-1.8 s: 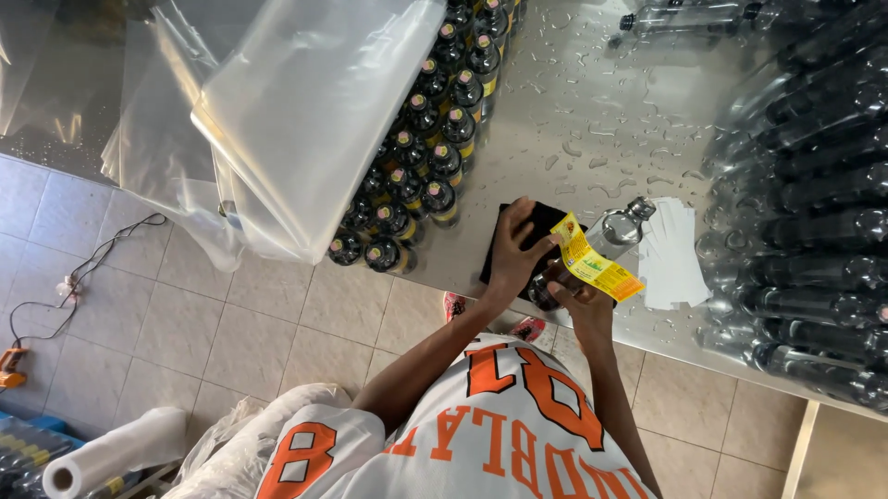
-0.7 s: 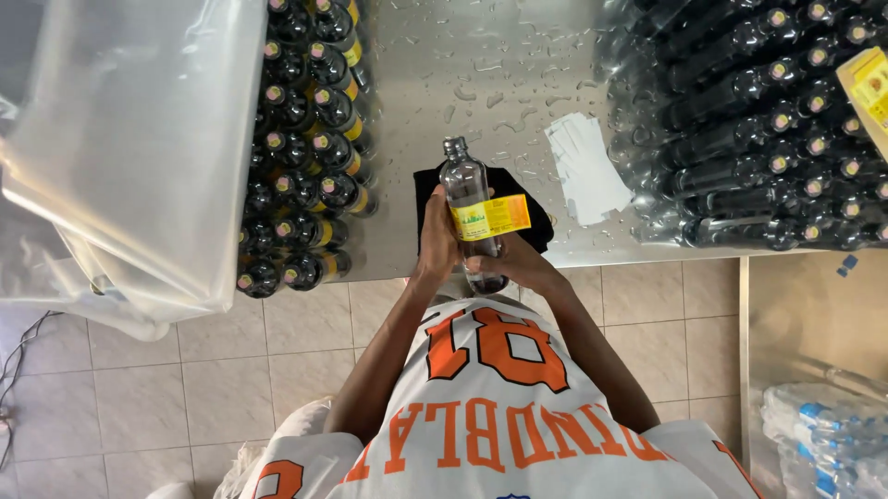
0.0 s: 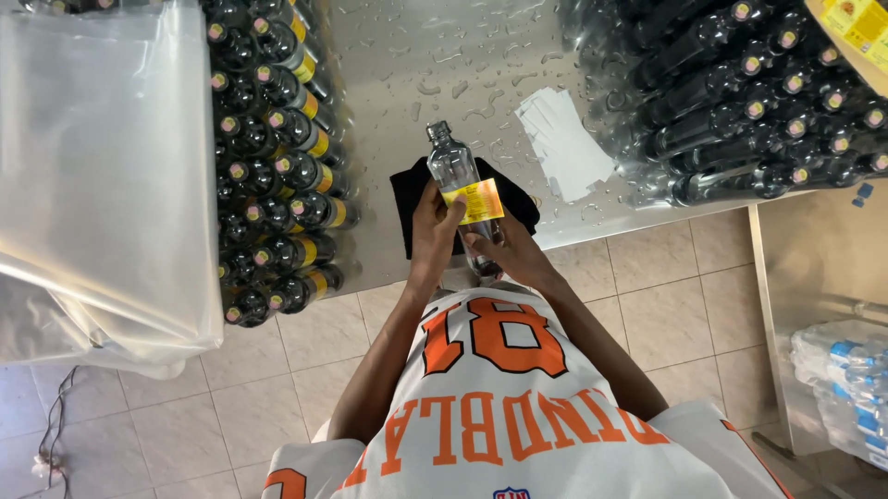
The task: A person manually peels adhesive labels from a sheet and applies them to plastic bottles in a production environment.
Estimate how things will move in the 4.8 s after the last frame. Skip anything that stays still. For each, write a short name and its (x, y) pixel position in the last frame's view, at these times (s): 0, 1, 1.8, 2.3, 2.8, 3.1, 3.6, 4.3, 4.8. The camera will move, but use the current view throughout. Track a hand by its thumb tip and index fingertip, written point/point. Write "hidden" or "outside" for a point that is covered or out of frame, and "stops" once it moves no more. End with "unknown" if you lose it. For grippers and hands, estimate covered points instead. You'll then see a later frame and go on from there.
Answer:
clear plastic bottle: (465, 200) (474, 183) (476, 186) (445, 197) (349, 250) (332, 250) stops
yellow adhesive label: (473, 202) (483, 199) (488, 198) (452, 210) (357, 249) (344, 247) stops
black cloth: (462, 208) (462, 208) (462, 208) (462, 208) (462, 208) (462, 208) (455, 206) (548, 197) (548, 199)
left hand: (466, 200)/(447, 168) (490, 206)/(467, 174) (489, 192)/(459, 155) (481, 243)/(440, 201) (376, 296)/(355, 275) (374, 279)/(364, 259) (429, 245)/(423, 221) (525, 241)/(515, 218) (712, 147)/(702, 102)
right hand: (470, 241)/(471, 201) (474, 240)/(496, 197) (475, 231)/(506, 195) (446, 240)/(471, 199) (352, 265)/(347, 236) (355, 257)/(347, 229) (504, 208)/(521, 200) (610, 198)/(622, 188) (676, 241)/(682, 229)

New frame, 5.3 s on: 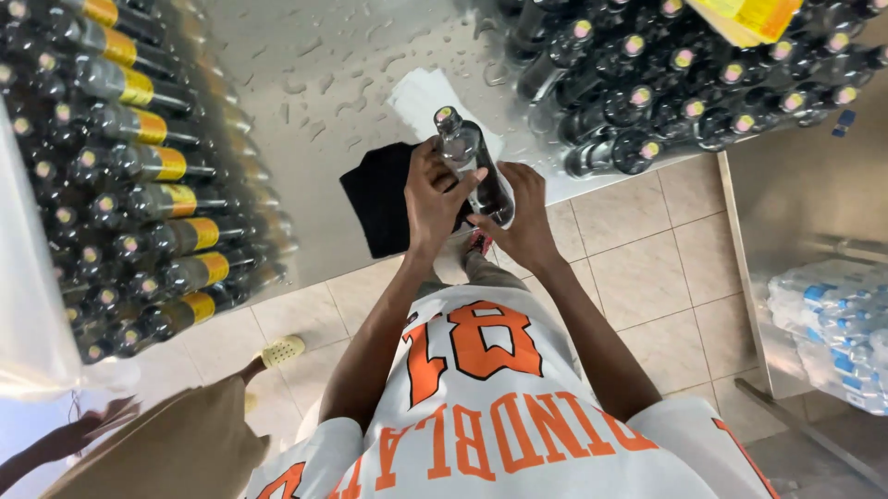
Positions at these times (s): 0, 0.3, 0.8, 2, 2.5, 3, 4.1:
clear plastic bottle: (472, 166) (402, 191) (398, 193) (395, 182) (395, 182) (397, 175) (392, 185)
left hand: (486, 174)/(441, 140) (396, 189)/(378, 171) (382, 209)/(376, 183) (387, 203)/(380, 186) (387, 204)/(372, 181) (391, 194)/(374, 175) (397, 200)/(395, 182)
right hand: (470, 217)/(503, 168) (391, 229)/(417, 197) (383, 224)/(409, 192) (389, 223)/(407, 191) (390, 219)/(408, 188) (394, 210)/(411, 183) unknown

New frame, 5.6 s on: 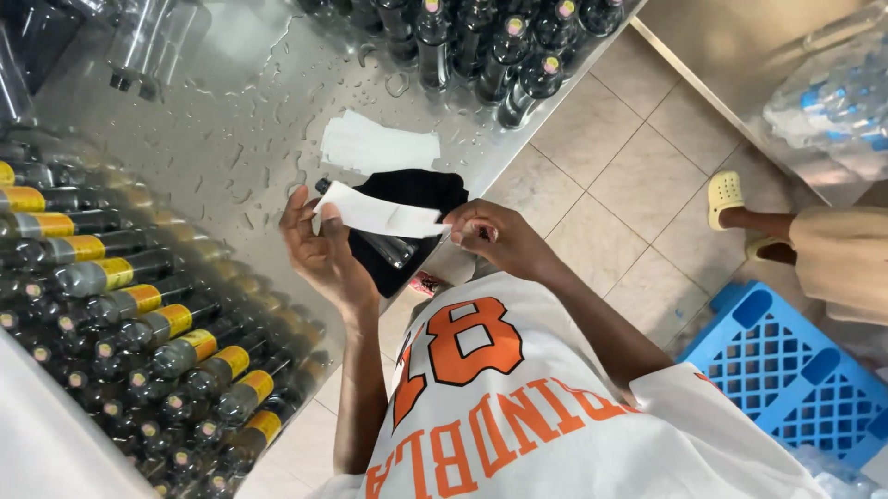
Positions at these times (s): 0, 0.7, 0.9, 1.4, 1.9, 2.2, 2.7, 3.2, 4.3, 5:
yellow adhesive label: (384, 216) (394, 221) (419, 210) (456, 169) (540, 171) (500, 176) (386, 235) (388, 275) (421, 213) (413, 215)
white label backing strip: (384, 216) (397, 218) (420, 210) (432, 179) (380, 124) (387, 122) stops
left hand: (331, 211)/(308, 193) (356, 271)/(374, 233) (381, 243)/(386, 214) (409, 170)/(426, 167) (334, 115)/(337, 114) (396, 160)/(385, 145) (373, 253)/(357, 238) (365, 285)/(367, 279) (398, 221)/(389, 217) (392, 224)/(381, 220)
right hand: (456, 230)/(453, 217) (409, 222)/(414, 216) (390, 234)/(389, 224) (445, 178)/(439, 167) (550, 172)/(545, 165) (510, 174)/(504, 163) (399, 271)/(390, 246) (398, 263)/(403, 259) (436, 204)/(439, 208) (428, 203)/(433, 206)

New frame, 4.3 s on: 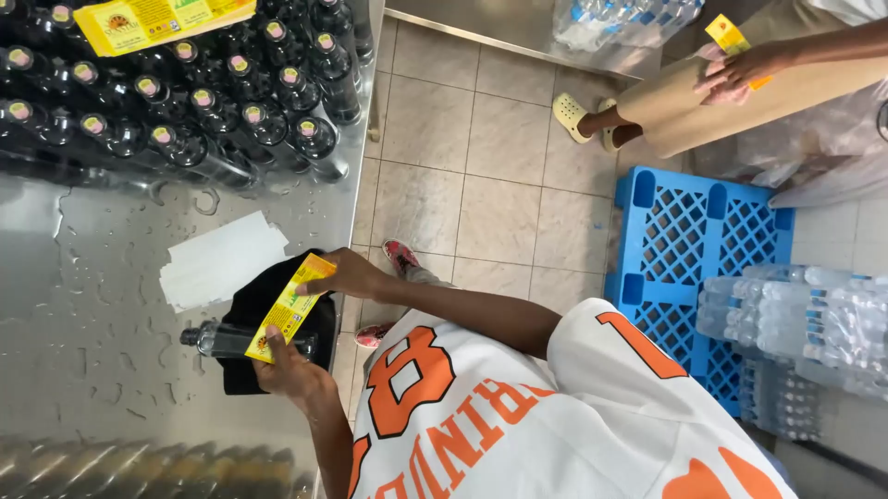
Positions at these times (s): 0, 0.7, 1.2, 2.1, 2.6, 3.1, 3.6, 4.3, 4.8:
yellow adhesive label: (290, 306) (284, 312) (285, 315) (271, 319) (268, 327) (263, 338) (262, 343) (239, 338) (239, 339)
left hand: (269, 329)/(263, 328) (266, 336)/(258, 336) (265, 340)/(259, 342) (252, 346)/(246, 345) (249, 350)/(242, 350) (246, 362)/(251, 365) (245, 367)/(240, 370) (225, 366)/(225, 363) (227, 366)/(224, 363)
right hand: (297, 291)/(308, 289) (290, 294)/(302, 290) (291, 299)/(302, 296) (275, 302)/(283, 297) (271, 305)/(279, 301) (258, 330)/(271, 310) (256, 338)/(270, 321) (235, 328)/(245, 315) (235, 329)/(243, 317)

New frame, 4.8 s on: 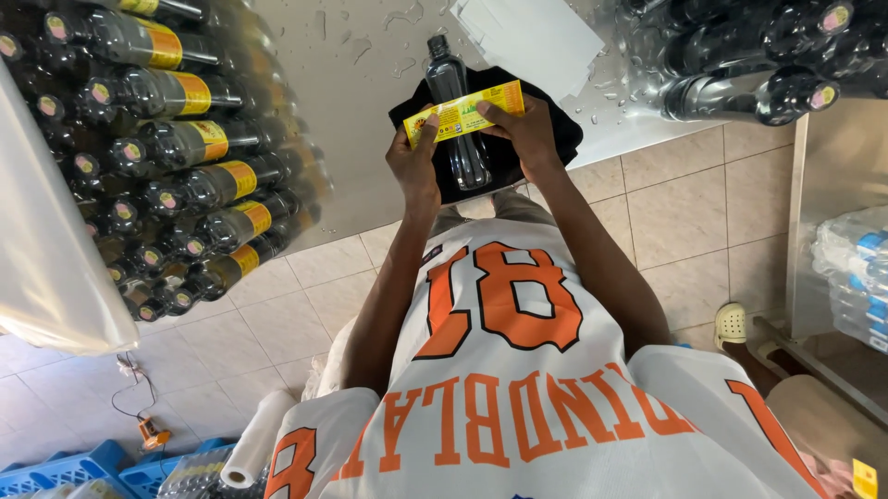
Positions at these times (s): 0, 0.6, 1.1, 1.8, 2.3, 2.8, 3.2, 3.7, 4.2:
clear plastic bottle: (458, 115) (458, 115) (458, 115) (458, 115) (456, 116) (512, 118) (560, 113) (556, 134) (609, 146)
yellow adhesive label: (463, 114) (465, 115) (464, 115) (463, 113) (458, 111) (509, 141) (551, 149) (567, 179) (614, 199)
left hand: (437, 119)/(430, 109) (437, 119)/(432, 114) (436, 120)/(431, 113) (437, 118)/(433, 119) (438, 114)/(428, 115) (482, 127)/(469, 99) (509, 153)/(506, 137) (531, 126)/(553, 105) (612, 144)/(650, 121)
right hand: (478, 107)/(484, 102) (478, 108)/(484, 106) (476, 109)/(483, 107) (475, 108)/(483, 108) (474, 111)/(480, 107) (471, 206)/(485, 147) (482, 197)/(506, 147) (518, 206)/(558, 153) (558, 224)/(586, 177)

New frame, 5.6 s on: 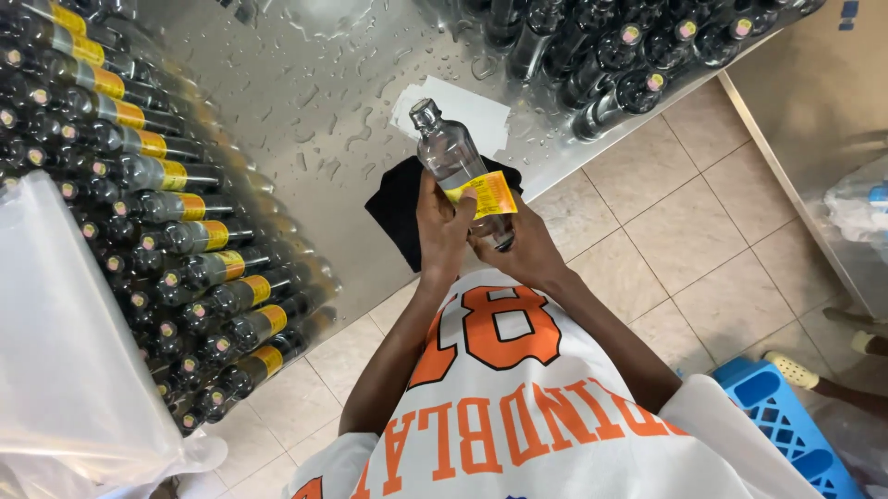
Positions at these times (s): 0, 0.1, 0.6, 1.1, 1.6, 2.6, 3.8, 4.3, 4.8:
clear plastic bottle: (462, 176) (461, 175) (457, 177) (442, 183) (429, 188) (392, 201) (318, 333) (276, 358) (266, 360)
yellow adhesive label: (480, 194) (479, 193) (472, 196) (459, 195) (446, 196) (410, 206) (326, 321) (284, 347) (274, 350)
left hand: (477, 195)/(448, 154) (485, 203)/(453, 161) (488, 208)/(452, 165) (484, 205)/(451, 163) (461, 200)/(438, 166) (443, 201)/(413, 171) (355, 331)/(310, 338) (308, 350)/(279, 369) (314, 309)/(345, 283)
right hand: (470, 244)/(483, 208) (472, 240)/(486, 199) (470, 235)/(493, 181) (466, 233)/(485, 182) (456, 230)/(472, 183) (438, 232)/(441, 190) (347, 330)/(318, 306) (304, 355)/(286, 331) (333, 346)/(307, 306)

